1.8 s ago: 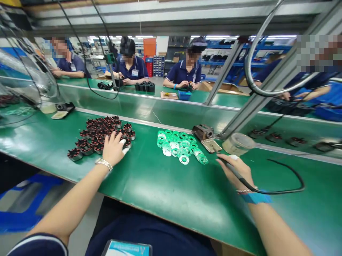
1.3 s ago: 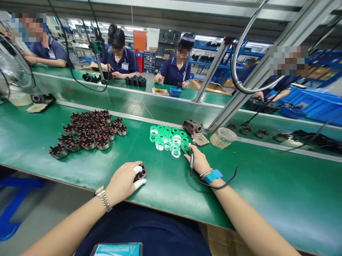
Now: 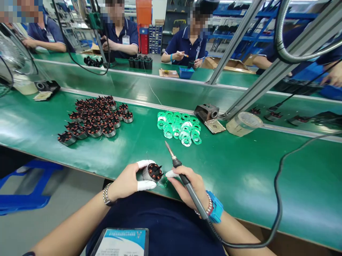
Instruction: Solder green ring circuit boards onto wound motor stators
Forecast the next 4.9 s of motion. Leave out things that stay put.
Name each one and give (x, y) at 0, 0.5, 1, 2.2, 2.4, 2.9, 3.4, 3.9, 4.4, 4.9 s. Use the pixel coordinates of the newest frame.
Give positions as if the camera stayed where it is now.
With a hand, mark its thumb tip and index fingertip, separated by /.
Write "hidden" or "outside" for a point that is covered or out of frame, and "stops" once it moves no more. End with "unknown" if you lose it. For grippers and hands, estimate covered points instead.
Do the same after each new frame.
soldering iron: (188, 185) (174, 190) (202, 194) (204, 187) (204, 187) (208, 186) (205, 190) (191, 190) (200, 181) (183, 180)
wound motor stator: (153, 173) (144, 174) (149, 175) (151, 174) (151, 174) (151, 174) (151, 175) (153, 173) (160, 173) (158, 172)
green ring circuit board: (166, 178) (163, 176) (164, 173) (164, 173) (164, 173) (164, 173) (164, 173) (172, 177) (179, 171) (164, 171)
left hand: (155, 184)/(156, 164) (144, 181)/(149, 164) (145, 181)/(154, 165) (148, 181)/(158, 164) (149, 181)/(158, 164) (148, 181)/(158, 164) (148, 181)/(157, 165) (155, 184)/(157, 164) (166, 186)/(163, 163) (164, 181)/(163, 163)
right hand: (172, 175)/(172, 173) (165, 181)/(161, 169) (182, 179)/(177, 174) (181, 178)/(176, 177) (181, 178)/(177, 178) (187, 176)/(183, 173) (187, 177)/(185, 176) (178, 179)/(175, 173) (178, 176)/(184, 160) (162, 177)/(168, 157)

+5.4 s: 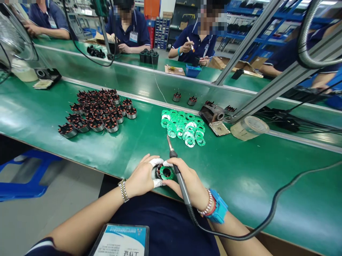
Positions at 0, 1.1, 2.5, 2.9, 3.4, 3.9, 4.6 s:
soldering iron: (181, 183) (187, 177) (217, 198) (202, 189) (192, 185) (182, 183) (207, 192)
wound motor stator: (160, 172) (164, 175) (166, 174) stops
left hand: (164, 181)/(166, 162) (166, 166)/(161, 167) (166, 164)/(161, 166) (167, 164)/(162, 166) (161, 180)/(163, 180) (166, 171)/(161, 172) (163, 167)/(160, 169)
right hand: (164, 179)/(166, 163) (171, 165)/(172, 158) (191, 181)/(184, 177) (182, 175)/(179, 168) (171, 175)/(170, 164) (168, 168)/(165, 162) (186, 177)/(181, 167)

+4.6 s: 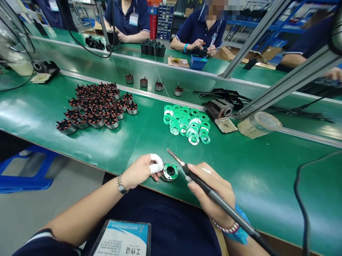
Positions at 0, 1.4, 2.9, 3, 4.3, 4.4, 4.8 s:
soldering iron: (215, 197) (192, 182) (217, 207) (220, 210) (188, 192) stops
left hand: (165, 166)/(162, 168) (158, 176)/(164, 177) (164, 168)/(161, 168) (163, 168)/(161, 168) (164, 166)/(161, 164) (162, 166)/(161, 165) (158, 170)/(162, 165)
right hand: (190, 178)/(185, 168) (173, 177)/(170, 163) (193, 186)/(187, 177) (195, 189)/(187, 182) (168, 181)/(174, 165) stops

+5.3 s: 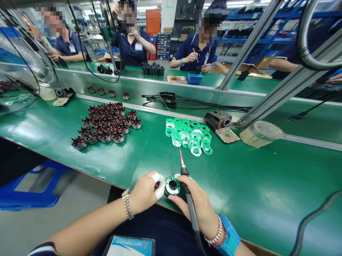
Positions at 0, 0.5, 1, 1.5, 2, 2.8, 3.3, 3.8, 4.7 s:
soldering iron: (190, 203) (192, 202) (195, 201) (197, 202) (193, 203) (199, 204) (192, 200) (201, 158) (194, 201)
wound motor stator: (171, 188) (173, 186) (173, 185) (175, 185) (176, 184) (176, 189) (175, 183) (154, 131) (152, 122)
green ring circuit board: (173, 186) (175, 184) (174, 183) (177, 183) (177, 182) (178, 186) (176, 181) (155, 128) (152, 119)
green ring circuit board: hidden hidden hidden hidden hidden hidden hidden (195, 149) (182, 185)
left hand: (162, 180)/(163, 184) (165, 190)/(172, 181) (169, 190)/(175, 184) (165, 182)/(169, 179) (164, 191)/(172, 182) (168, 182)/(171, 183) (166, 189)/(172, 176) (155, 135)/(152, 120) (134, 176)/(137, 166)
right hand: (173, 192)/(176, 177) (173, 192)/(177, 177) (177, 191)/(179, 177) (178, 189)/(180, 176) (178, 188)/(181, 175) (180, 193)/(180, 179) (175, 189)/(178, 176) (193, 152)/(194, 143) (184, 189)/(177, 180)

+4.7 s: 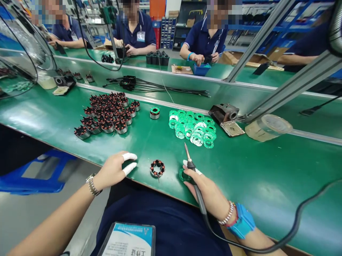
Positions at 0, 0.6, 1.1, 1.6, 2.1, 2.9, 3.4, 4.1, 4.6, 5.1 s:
soldering iron: (197, 191) (203, 196) (219, 197) (237, 194) (233, 194) (234, 197) (236, 197) (281, 155) (264, 178) (261, 183)
wound motor stator: (157, 169) (162, 174) (166, 175) (169, 172) (169, 172) (169, 172) (168, 172) (166, 168) (170, 169) (169, 169)
left hand: (138, 165)/(140, 156) (165, 183)/(162, 165) (166, 182)/(171, 169) (168, 178)/(175, 168) (168, 177)/(175, 167) (168, 177)/(175, 166) (167, 177)/(175, 166) (167, 175)/(173, 158) (167, 172)/(181, 158) (169, 176)/(182, 157)
right hand: (187, 179)/(181, 170) (184, 180)/(184, 174) (197, 179)/(193, 175) (210, 182)/(205, 180) (207, 184)/(202, 182) (206, 186)/(201, 183) (209, 185)/(204, 182) (270, 138)/(273, 132) (240, 156)/(238, 147) (235, 161)/(233, 153)

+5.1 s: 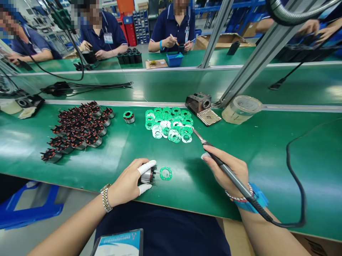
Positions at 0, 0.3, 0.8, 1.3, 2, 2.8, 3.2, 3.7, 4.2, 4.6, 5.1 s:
soldering iron: (229, 174) (230, 173) (242, 167) (252, 164) (211, 209) (205, 210) (206, 210) (203, 208) (202, 208) (207, 207) (211, 208)
thin solder wire: (138, 93) (137, 91) (136, 89) (136, 89) (128, 111) (133, 110) (126, 109) stops
left hand: (148, 183)/(157, 160) (146, 190)/(155, 160) (164, 103)/(164, 104) (177, 102)/(175, 102) (155, 162)/(155, 163) (157, 165)/(156, 169) (141, 161)/(157, 152) (150, 186)/(152, 168) stops
right hand: (204, 155)/(202, 147) (205, 155)/(202, 146) (219, 152)/(216, 143) (228, 151)/(224, 142) (188, 190)/(183, 184) (181, 192)/(176, 187) (184, 193)/(177, 188) (181, 192)/(175, 188) (181, 192)/(174, 188) (186, 190)/(180, 185) (188, 189)/(185, 181)

